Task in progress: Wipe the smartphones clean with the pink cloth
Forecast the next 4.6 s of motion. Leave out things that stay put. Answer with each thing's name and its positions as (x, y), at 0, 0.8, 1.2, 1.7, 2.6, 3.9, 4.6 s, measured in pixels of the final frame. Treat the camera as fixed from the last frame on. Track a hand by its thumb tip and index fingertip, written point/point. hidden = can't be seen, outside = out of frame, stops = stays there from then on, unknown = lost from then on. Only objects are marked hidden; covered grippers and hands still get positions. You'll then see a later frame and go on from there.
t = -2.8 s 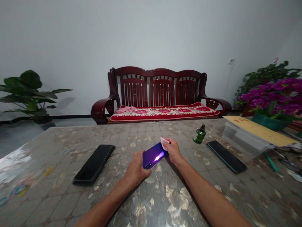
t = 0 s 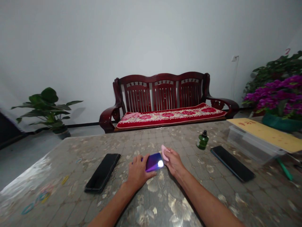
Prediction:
purple smartphone: (151, 163) (150, 165) (149, 166) (136, 180) hidden (81, 176) (81, 176)
pink cloth: (165, 152) (163, 153) (160, 156) stops
left hand: (154, 172)/(149, 155) (153, 172)/(149, 158) (153, 172)/(148, 158) (141, 186)/(137, 171) unknown
right hand: (163, 151)/(164, 149) (162, 150)/(162, 150) (157, 155)/(158, 156) (159, 156)/(158, 158) (158, 156)/(157, 157) stops

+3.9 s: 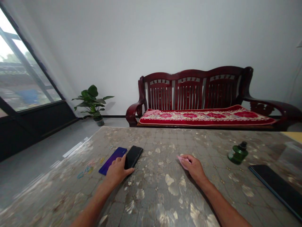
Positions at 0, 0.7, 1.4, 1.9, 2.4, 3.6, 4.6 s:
teal-backed smartphone: (130, 160) (129, 160) (175, 173) (175, 171) (175, 172) (171, 172) (175, 171)
pink cloth: (183, 162) (183, 161) (189, 158) (189, 162) (181, 169) (175, 165) (168, 169)
left hand: (130, 167)/(125, 157) (128, 166)/(124, 154) (169, 183)/(171, 165) (166, 184)/(170, 170) (166, 183)/(168, 172) (166, 183)/(169, 177) (167, 183)/(169, 180)
right hand: (181, 159)/(180, 159) (181, 159)/(181, 158) (188, 157)/(187, 155) (189, 162)/(187, 163) (185, 169)/(180, 170) (178, 165)/(175, 166) (172, 170)/(168, 170)

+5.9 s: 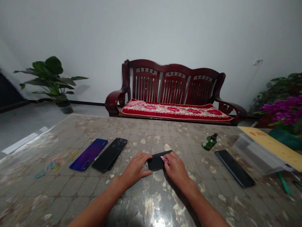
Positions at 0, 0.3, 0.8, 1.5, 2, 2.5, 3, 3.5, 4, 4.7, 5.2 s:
pink cloth: (165, 160) (155, 161) (154, 162) (150, 158) (165, 155) (164, 154) (169, 152) (175, 150) (177, 146) (170, 149) (171, 149)
left hand: (151, 172)/(153, 159) (150, 171)/(152, 156) (150, 171)/(151, 155) (150, 171)/(151, 154) (149, 171)/(151, 155) (149, 171)/(152, 156) (149, 170)/(153, 158) (151, 170)/(154, 160) (153, 165)/(153, 162) (154, 160)/(152, 160) (154, 160)/(152, 161)
right hand: (165, 160)/(162, 162) (159, 164)/(155, 163) (157, 161)/(154, 162) (154, 159)/(151, 162) (167, 156)/(164, 159) (166, 155)/(164, 158) (170, 152)/(168, 154) (175, 149)/(173, 149) (177, 145)/(175, 144) (170, 149)/(166, 148) (172, 150)/(168, 148)

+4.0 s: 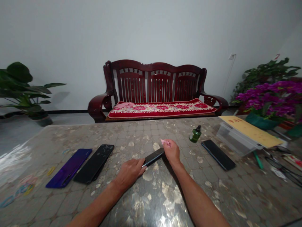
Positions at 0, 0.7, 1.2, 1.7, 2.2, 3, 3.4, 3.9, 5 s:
teal-backed smartphone: (152, 158) (149, 155) (149, 155) (148, 155) (147, 155) (144, 159) (143, 157) (142, 158) (149, 164)
pink cloth: (165, 143) (157, 147) (158, 147) (166, 142) (165, 141) (158, 146) (158, 146) (155, 152) (159, 147)
left hand: (143, 166)/(143, 163) (143, 161)/(141, 162) (143, 161)/(141, 163) (142, 162)/(142, 163) (140, 165)/(142, 165) (143, 164)/(148, 161) (144, 163)/(147, 158) (145, 162)/(144, 161) (148, 164)/(146, 152)
right hand: (165, 143)/(163, 142) (157, 147)/(153, 147) (159, 148)/(155, 147) (165, 140)/(164, 141) (163, 140)/(162, 141) (158, 146)/(154, 146) (159, 146)/(155, 146) (152, 152)/(150, 153) (159, 146)/(157, 145)

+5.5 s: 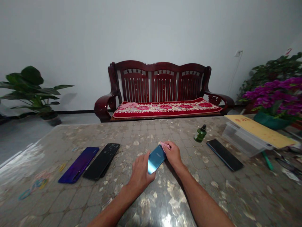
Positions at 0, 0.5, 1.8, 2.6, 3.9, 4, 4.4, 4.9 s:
teal-backed smartphone: (154, 161) (154, 163) (149, 165) (148, 166) (152, 163) stops
pink cloth: (164, 146) (163, 150) (155, 156) (155, 152) (149, 167) (153, 161) (150, 166) (150, 168)
left hand: (151, 171)/(151, 152) (150, 171)/(150, 153) (148, 179)/(145, 158) (147, 181)/(141, 158) (148, 177)/(141, 158) stops
right hand: (163, 145)/(162, 145) (163, 149)/(161, 152) (157, 156)/(155, 159) (155, 152)/(155, 154) (152, 166)/(149, 169) (154, 161)/(153, 164) (153, 166)/(150, 168) (152, 166)/(150, 168)

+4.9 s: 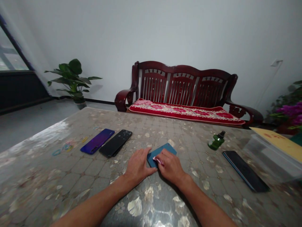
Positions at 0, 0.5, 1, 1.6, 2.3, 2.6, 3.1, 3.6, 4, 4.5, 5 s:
pink cloth: (158, 160) (157, 157) (154, 156) (160, 152) (165, 147) (172, 143) (175, 141) (177, 141) (170, 144) (168, 147) (163, 148)
left hand: (154, 168)/(152, 149) (154, 169)/(151, 149) (153, 168)/(151, 149) (154, 168)/(152, 153) (153, 156)/(151, 154) (152, 154)/(151, 155) (151, 153)/(151, 155) (156, 164)/(154, 157) (156, 166)/(155, 157) (154, 164)/(152, 157) (159, 174)/(159, 163)
right hand: (160, 159)/(157, 160) (160, 155)/(157, 157) (157, 153)/(155, 155) (163, 151)/(159, 153) (167, 148)/(162, 146) (172, 144)/(168, 141) (173, 140)/(170, 139) (175, 138)/(173, 139) (170, 143)/(169, 145) (167, 146)/(166, 149) (162, 147)/(160, 148)

